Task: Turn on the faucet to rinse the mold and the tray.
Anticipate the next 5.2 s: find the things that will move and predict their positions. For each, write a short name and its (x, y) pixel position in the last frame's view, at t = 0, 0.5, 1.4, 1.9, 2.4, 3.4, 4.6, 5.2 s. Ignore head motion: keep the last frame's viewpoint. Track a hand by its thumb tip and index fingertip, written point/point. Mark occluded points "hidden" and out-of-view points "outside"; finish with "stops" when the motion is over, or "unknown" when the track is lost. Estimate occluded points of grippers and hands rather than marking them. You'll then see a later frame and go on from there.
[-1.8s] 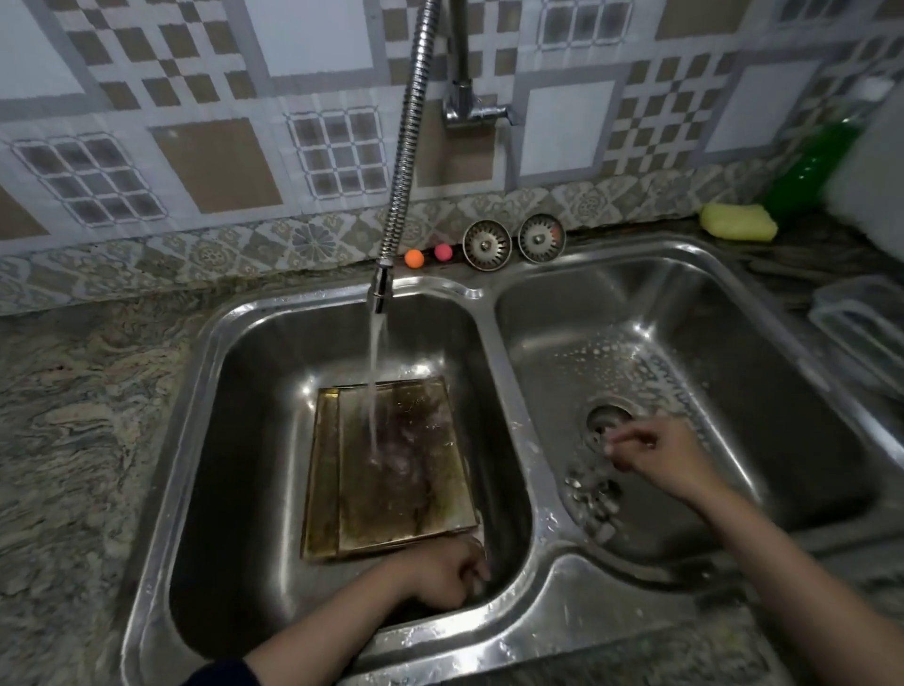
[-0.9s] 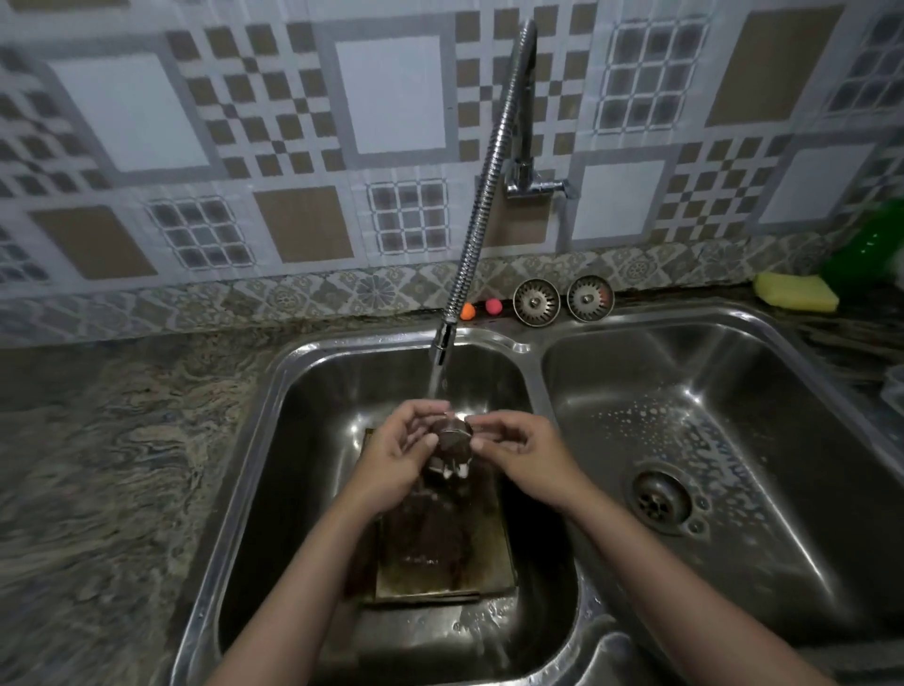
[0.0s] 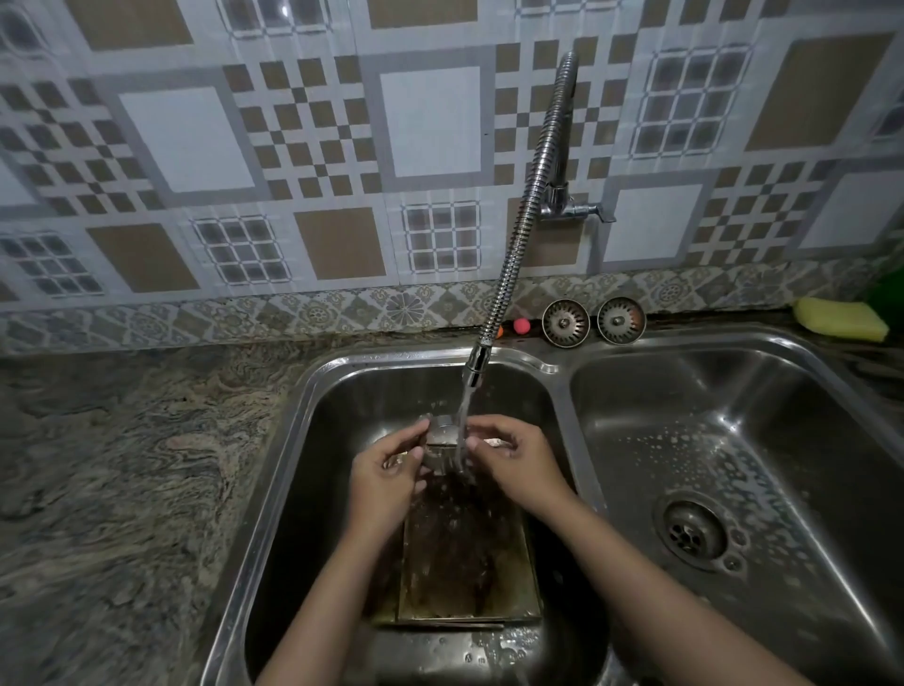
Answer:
round metal ring mold: (445, 444) (459, 459) (559, 443) (679, 600) (670, 598) hidden hidden hidden
stained golden rectangular tray: (468, 540) (468, 540) (468, 532) (483, 537) (480, 514) (479, 414) (518, 462) (475, 464)
left hand: (423, 452)/(429, 421) (432, 472)/(441, 445) (434, 544)/(424, 529) (434, 558)/(437, 545) (419, 527)/(427, 498) (454, 449)/(450, 412) (456, 482)/(463, 449) (418, 491)/(424, 467)
right hand: (467, 439)/(460, 421) (481, 468)/(479, 446) (583, 442)/(578, 421) (688, 586)/(682, 592) (479, 532)/(470, 489) (477, 428)/(483, 386) (466, 413)/(469, 387) (515, 448)/(495, 427)

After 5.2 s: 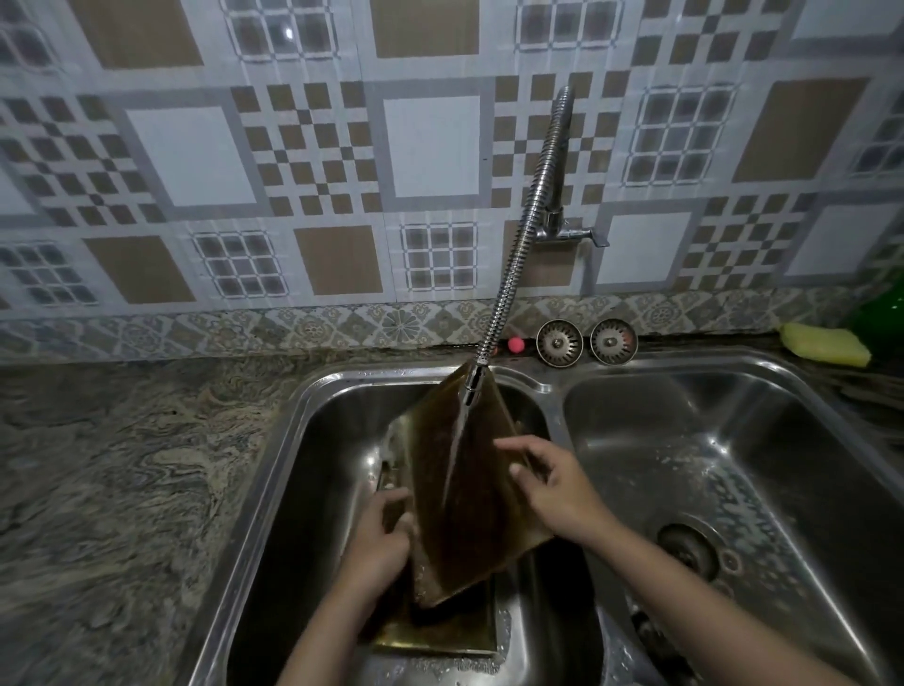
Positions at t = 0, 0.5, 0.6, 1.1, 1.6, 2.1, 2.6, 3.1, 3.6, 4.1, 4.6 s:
stained golden rectangular tray: (469, 484) (454, 486) (463, 491) (461, 458) (467, 515) (504, 533) (466, 484) (459, 508) (683, 423) (688, 509) (689, 528)
stained golden rectangular tray: (441, 622) (441, 622) (441, 622) (441, 622) (441, 622) (441, 622) (441, 622) (441, 622) (441, 555) (468, 537) (487, 497)
left hand: (410, 510)/(417, 486) (408, 465)/(411, 431) (403, 483)/(405, 442) (427, 485)/(426, 448) (414, 516)/(416, 483) (438, 503)/(448, 474) (396, 476)/(400, 458) (381, 498)/(390, 478) (402, 563)/(401, 570) (401, 532)/(412, 518) (405, 505)/(422, 487)
right hand: (509, 467)/(490, 446) (433, 526)/(420, 498) (450, 497)/(440, 477) (458, 531)/(449, 460) (484, 514)/(487, 466) (463, 451)/(474, 411) (422, 506)/(414, 446) (512, 484)/(501, 445) (707, 417)/(700, 365) (666, 547)/(649, 502) (476, 517)/(463, 461)

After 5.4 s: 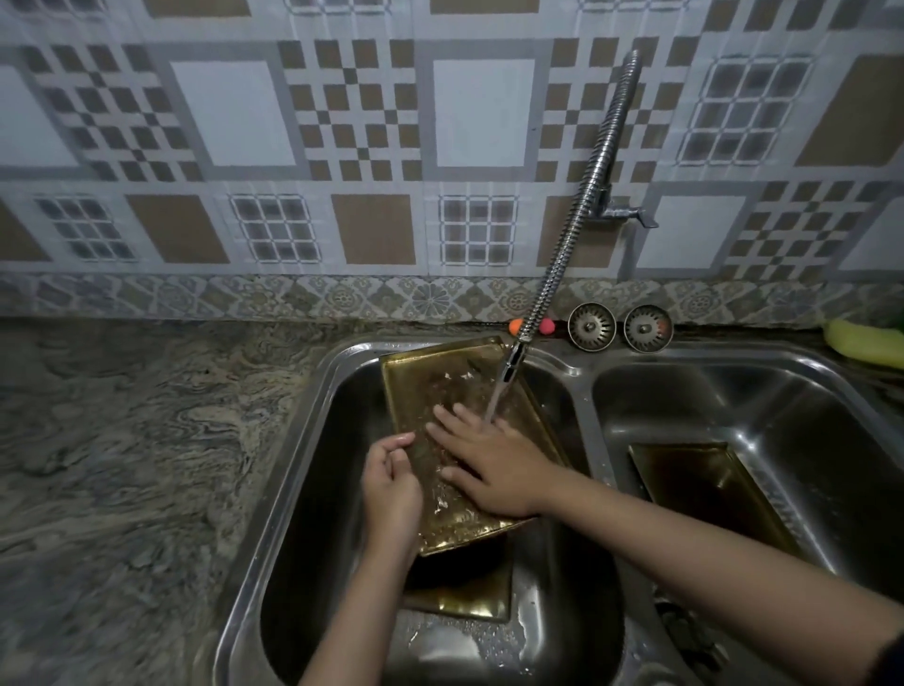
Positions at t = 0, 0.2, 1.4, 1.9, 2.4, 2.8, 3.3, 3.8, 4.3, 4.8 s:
stained golden rectangular tray: (466, 443) (505, 469) (481, 454) (497, 464) (494, 436) (483, 467) (544, 522) (500, 484) (504, 487) (779, 451)
stained golden rectangular tray: (459, 583) (459, 583) (459, 583) (459, 583) (459, 583) (459, 583) (459, 583) (459, 583) (459, 583) (465, 527)
left hand: (399, 450)/(418, 437) (434, 461)/(453, 449) (445, 441)/(464, 431) (440, 462)/(433, 422) (466, 457)/(460, 413) (430, 457)/(426, 417) (472, 486)/(470, 449) (433, 468)/(433, 431) (418, 474)/(423, 446) (422, 550)/(419, 545)
right hand: (441, 469)/(431, 416) (461, 407)/(481, 368) (497, 478)/(480, 455) (502, 457)/(491, 429) (515, 453)/(536, 392) (504, 454)/(525, 411) (487, 443)/(491, 402) (459, 481)/(453, 425) (544, 469)/(538, 422) (737, 444)/(731, 388)

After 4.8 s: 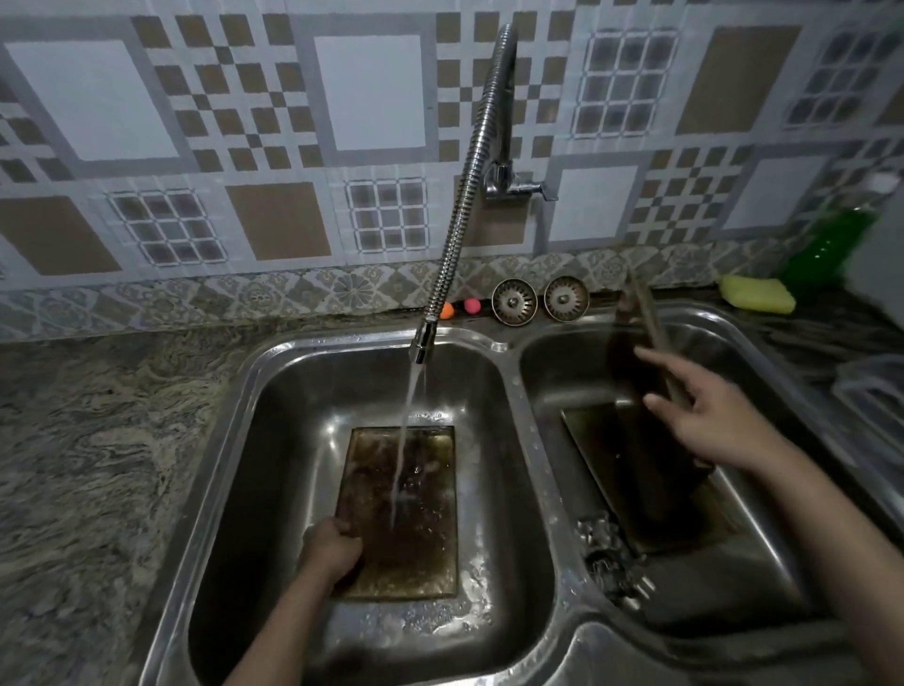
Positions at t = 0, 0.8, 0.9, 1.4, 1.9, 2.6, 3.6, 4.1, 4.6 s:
stained golden rectangular tray: (654, 396) (638, 470) stops
stained golden rectangular tray: (400, 512) (423, 481) (420, 477) (408, 445) (425, 448) (374, 438) (436, 461) (437, 464) (415, 467)
left hand: (365, 542)/(362, 538) (353, 492)/(366, 470) (350, 497)/(362, 476) (345, 474)/(354, 456) (362, 469)/(372, 453) (311, 470)/(319, 454) (392, 474)/(390, 441) (392, 473)/(380, 460) (359, 479)/(352, 458)
right hand: (639, 396)/(630, 346) (455, 454)/(446, 413) (408, 496)/(405, 441) (387, 488)/(370, 437) (410, 409)/(422, 369) (440, 430)/(431, 405) (424, 405)/(435, 354) (414, 426)/(428, 376) (381, 494)/(385, 435)

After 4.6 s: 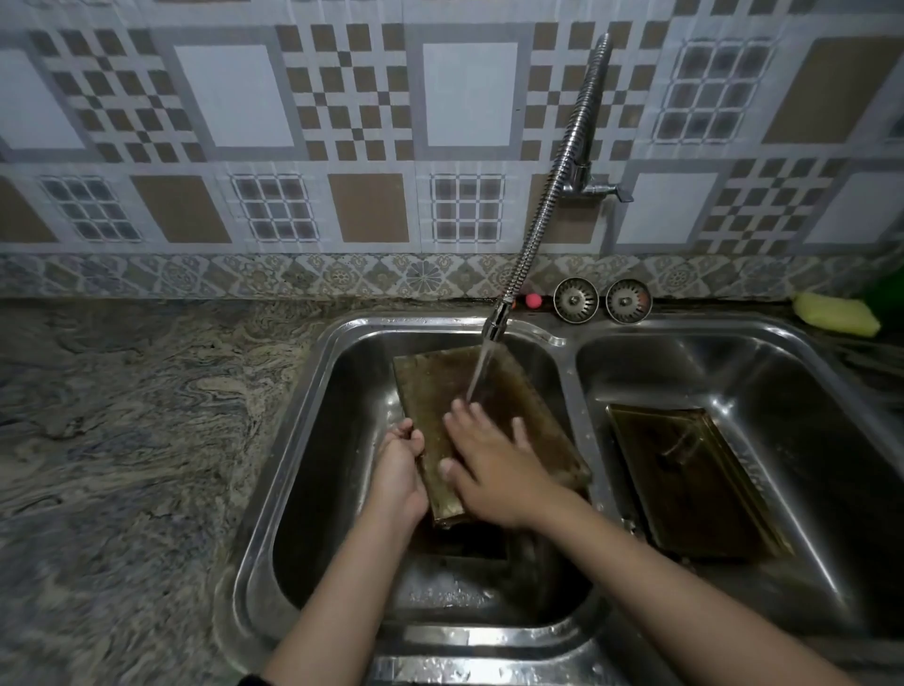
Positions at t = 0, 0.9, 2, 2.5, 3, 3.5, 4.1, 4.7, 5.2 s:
stained golden rectangular tray: (483, 429) (524, 400) (680, 379) (704, 430) (734, 466) stops
stained golden rectangular tray: (466, 545) (466, 545) (463, 495) (458, 481) (465, 474) (484, 446) (491, 418) (455, 398) (470, 415)
left hand: (424, 441)/(420, 421) (423, 420)/(419, 404) (423, 448)/(436, 458) (406, 516)/(414, 506) (421, 483)/(428, 465) (421, 452)/(433, 439) (442, 455)/(442, 419) (421, 430)/(421, 393) (417, 445)/(430, 418)
right hand: (445, 455)/(450, 405) (460, 419)/(446, 376) (674, 352)/(672, 305) (673, 473)/(659, 431) (605, 450)/(598, 413) (500, 484)/(496, 455) (521, 455)/(527, 435) (442, 421)/(428, 379) (459, 385)/(469, 347)

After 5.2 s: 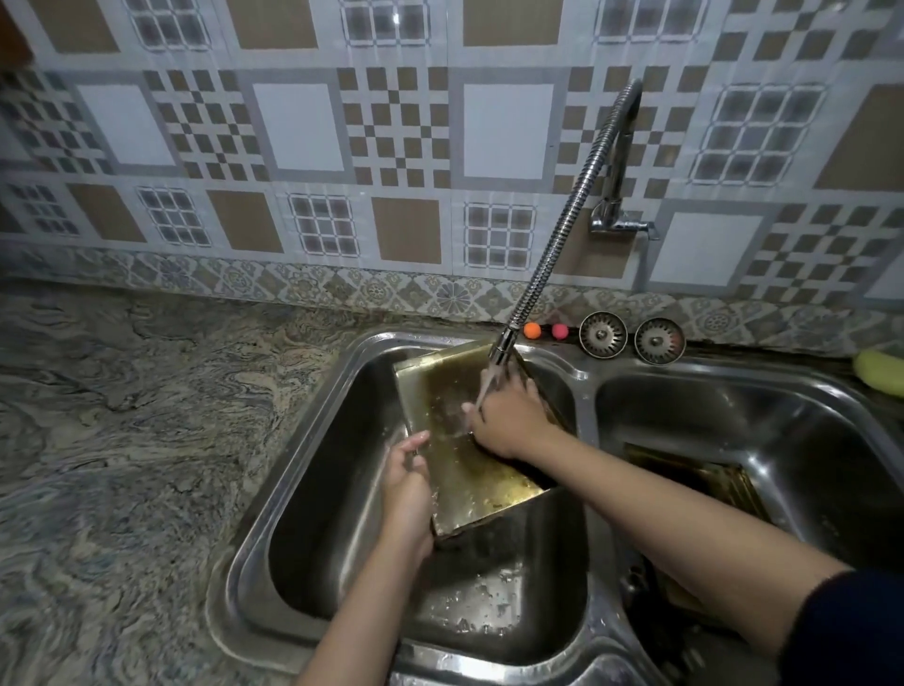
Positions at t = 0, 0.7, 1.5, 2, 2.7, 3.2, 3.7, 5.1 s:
stained golden rectangular tray: (470, 436) (452, 447) (463, 463) (479, 461) (472, 435) (491, 474) (455, 464) (805, 467)
left hand: (417, 458)/(433, 434) (382, 461)/(400, 447) (434, 431)/(460, 415) (431, 470)/(424, 435) (418, 433)/(420, 401) (425, 478)/(427, 445) (395, 466)/(397, 437) (608, 486)/(605, 457)
right hand: (467, 405)/(483, 369) (505, 453)/(498, 423) (468, 493)/(462, 447) (503, 437)/(495, 411) (463, 486)/(449, 437) (473, 512)/(459, 457) (470, 475)/(461, 420) (811, 456)/(811, 399)

